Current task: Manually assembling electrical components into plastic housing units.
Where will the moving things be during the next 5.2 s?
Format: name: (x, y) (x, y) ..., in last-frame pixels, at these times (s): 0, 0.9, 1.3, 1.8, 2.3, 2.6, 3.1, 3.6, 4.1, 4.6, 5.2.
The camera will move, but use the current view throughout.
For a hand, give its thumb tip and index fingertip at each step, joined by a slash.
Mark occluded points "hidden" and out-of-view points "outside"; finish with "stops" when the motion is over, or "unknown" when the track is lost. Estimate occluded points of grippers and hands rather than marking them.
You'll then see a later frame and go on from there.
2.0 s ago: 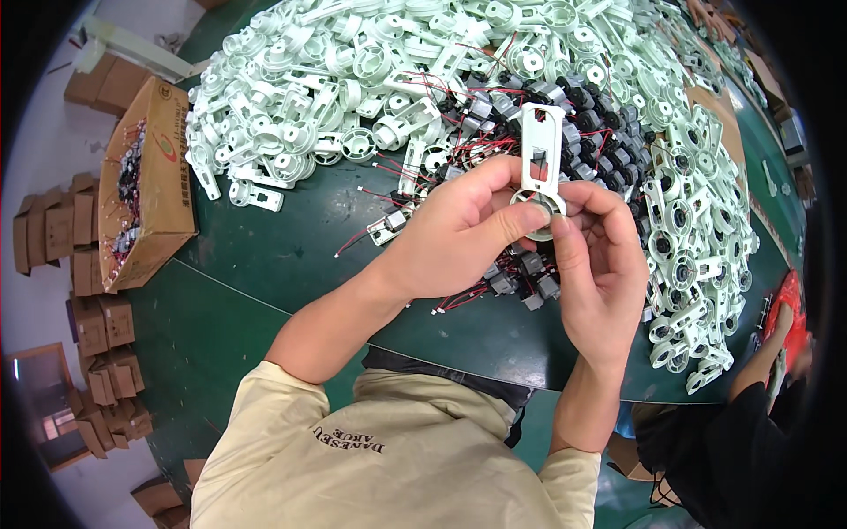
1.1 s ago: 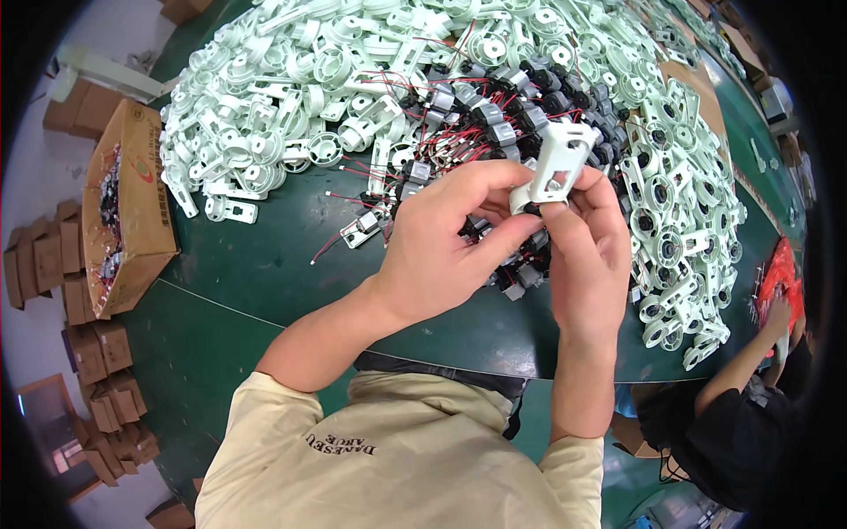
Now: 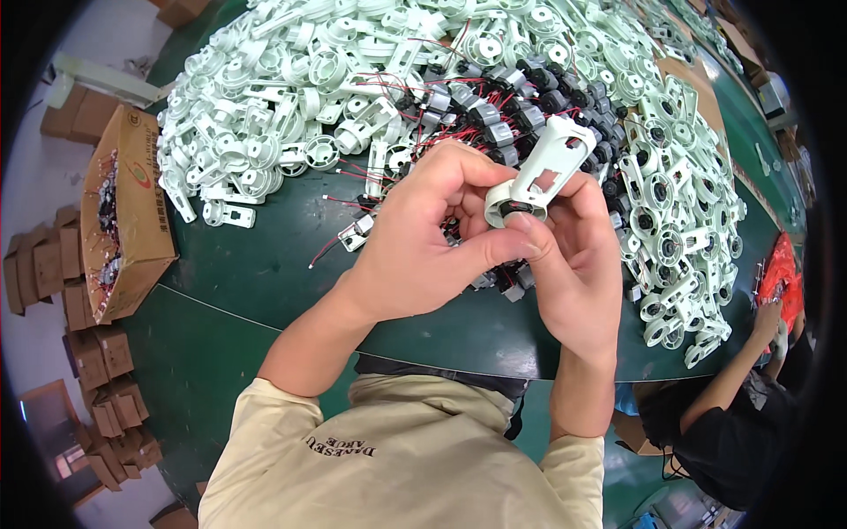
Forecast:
mint plastic housing: (365, 127) (355, 123) (352, 122) (309, 90) (431, 128) (488, 145) (509, 152) (508, 158) stops
small motor with red and black wires: hidden hidden hidden hidden (590, 248) (581, 244) (567, 237) (573, 234) (573, 235) (572, 233) hidden
left hand: (526, 237)/(510, 185) (349, 121)/(344, 105) (355, 133)/(341, 108) (325, 89)/(314, 66) (448, 171)/(458, 90) (478, 188)/(495, 139) (495, 203)/(505, 152) (507, 211)/(515, 170) (514, 213)/(517, 170) (508, 207)/(512, 167) (508, 203)/(510, 162)
right hand: (516, 217)/(528, 181) (697, 189)/(704, 176) (630, 186)/(628, 180) (573, 154)/(570, 135) (611, 183)/(597, 155) (522, 201)/(538, 191) (519, 203)/(533, 198) (529, 200)/(536, 193) (534, 194)/(544, 192) (529, 197)/(539, 191) (538, 196)/(545, 191)

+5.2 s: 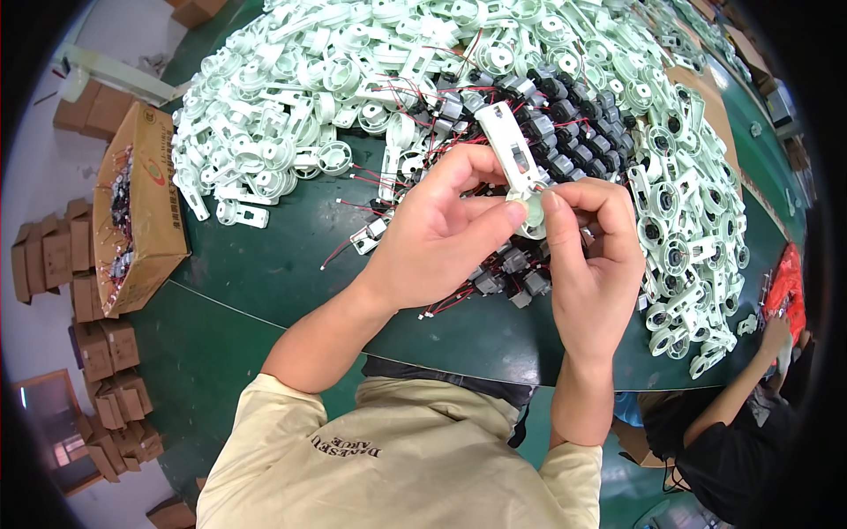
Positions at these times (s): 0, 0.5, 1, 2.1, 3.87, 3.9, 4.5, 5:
mint plastic housing: (513, 164) (511, 162) (516, 163) (467, 133) (493, 161) (493, 160) (498, 157) (516, 153)
small motor with red and black wires: hidden hidden hidden (551, 202) (502, 204) (503, 202) (504, 203) (516, 201)
left hand: (517, 209)/(520, 169) (512, 209)/(518, 173) (516, 216)/(522, 179) (480, 182)/(463, 124) (507, 225)/(510, 160) (507, 224)/(511, 163) (514, 211)/(516, 164) (521, 213)/(522, 156)
right hand: (546, 203)/(554, 199) (536, 203)/(549, 203) (535, 205)/(549, 205) (546, 220)/(554, 188) (523, 219)/(528, 187) (524, 217)/(528, 187) (526, 221)/(530, 189) (535, 221)/(540, 186)

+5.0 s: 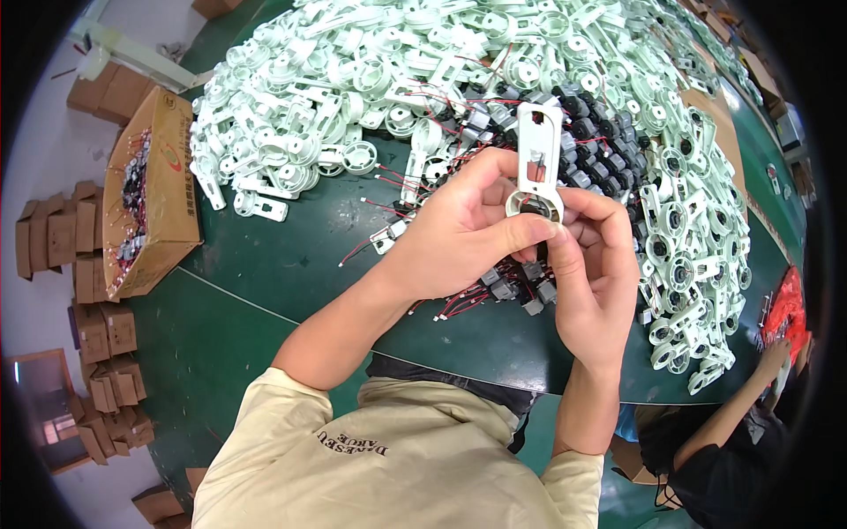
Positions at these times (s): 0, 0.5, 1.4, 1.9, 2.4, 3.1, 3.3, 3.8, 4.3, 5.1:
mint plastic housing: (537, 165) (580, 191) (562, 182) (675, 175) hidden hidden hidden hidden hidden hidden
mint plastic housing: hidden hidden hidden hidden hidden hidden hidden (343, 86) (498, 158) (534, 151)
left hand: (539, 223)/(541, 169) (536, 235)/(546, 191) (544, 245)/(541, 195) (497, 176)/(478, 120) (349, 94)/(339, 80) (341, 98)/(336, 89) (329, 93)/(331, 87) (348, 78)/(333, 84) (511, 184)/(521, 152) (531, 200)/(544, 158)
right hand: (551, 232)/(558, 199) (559, 221)/(578, 189) (550, 228)/(560, 192) (670, 196)/(676, 187) (639, 204)/(640, 188) (688, 152)/(676, 143) (654, 146)/(645, 134) (623, 167)/(629, 161) (564, 194)/(561, 189) (566, 198)/(574, 197)

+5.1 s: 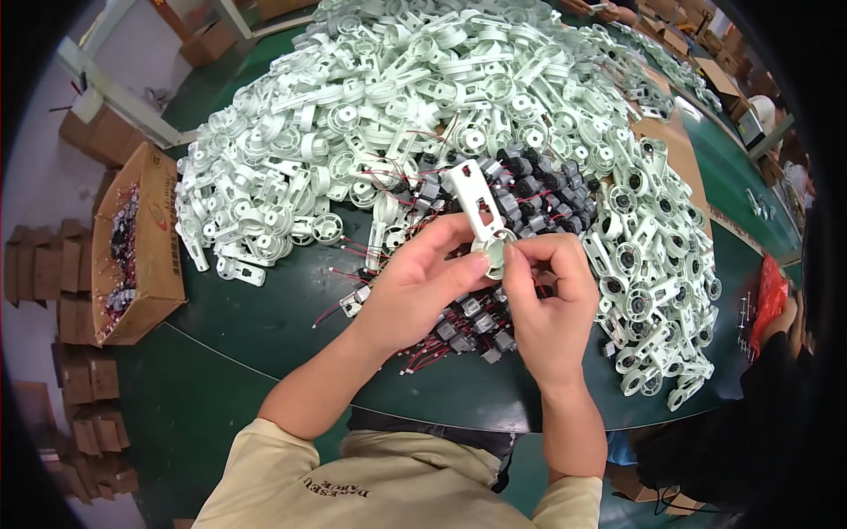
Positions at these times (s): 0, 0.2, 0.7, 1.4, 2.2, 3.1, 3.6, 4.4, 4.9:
mint plastic housing: (479, 216) (487, 215) (492, 214) (441, 193) (497, 221) (476, 205) (484, 212) (509, 220) (501, 212)
small motor with red and black wires: (544, 282) (543, 284) (546, 282) (500, 270) (511, 250) (478, 246) (475, 250) (501, 260) (500, 253)
left hand: (478, 261)/(490, 220) (486, 258)/(492, 218) (493, 270)/(496, 226) (444, 218)/(445, 196) (486, 260)/(490, 229) (473, 258)/(478, 221) (474, 245)/(481, 220) (492, 272)/(493, 234) (489, 267)/(488, 227)
right hand: (512, 254)/(519, 253) (508, 256)/(517, 253) (510, 255)/(519, 252) (494, 277)/(497, 255) (501, 263)/(522, 234) (501, 262)/(502, 241) (490, 265)/(499, 245) (507, 254)/(514, 227) (507, 250)/(510, 226)

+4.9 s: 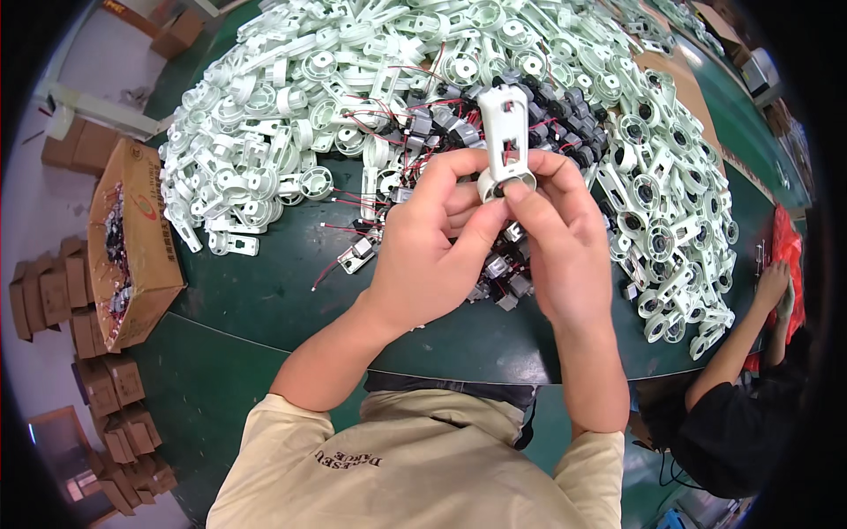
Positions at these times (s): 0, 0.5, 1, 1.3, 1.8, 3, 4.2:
mint plastic housing: hidden hidden hidden hidden hidden (494, 163) (488, 221)
left hand: (497, 206)/(492, 161) (511, 220)/(494, 180) (373, 119)/(366, 98) (327, 131)/(319, 122) (339, 138)/(340, 104) (478, 195)/(490, 170) unknown
right hand: (517, 185)/(517, 159) (508, 200)/(514, 172) (673, 157)/(679, 148) (632, 174)/(629, 169) (596, 236)/(584, 219) (521, 209)/(535, 214) (603, 176)/(609, 141)

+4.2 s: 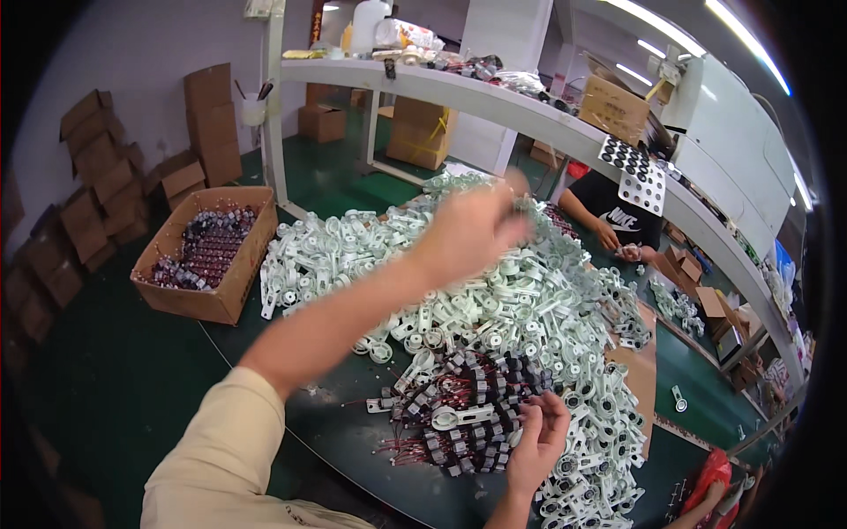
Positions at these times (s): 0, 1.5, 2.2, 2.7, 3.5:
mint plastic housing: (463, 418) (432, 418) (459, 374) (472, 383) (440, 365)
left hand: (524, 227)/(520, 201) (405, 430)/(425, 404) (450, 387)/(471, 369) (468, 405)/(475, 392) (436, 390)/(445, 367)
right hand: (533, 412)/(544, 396) (522, 393)/(529, 381) (504, 412)/(505, 402) (482, 421)/(488, 418) (465, 410)/(476, 408)

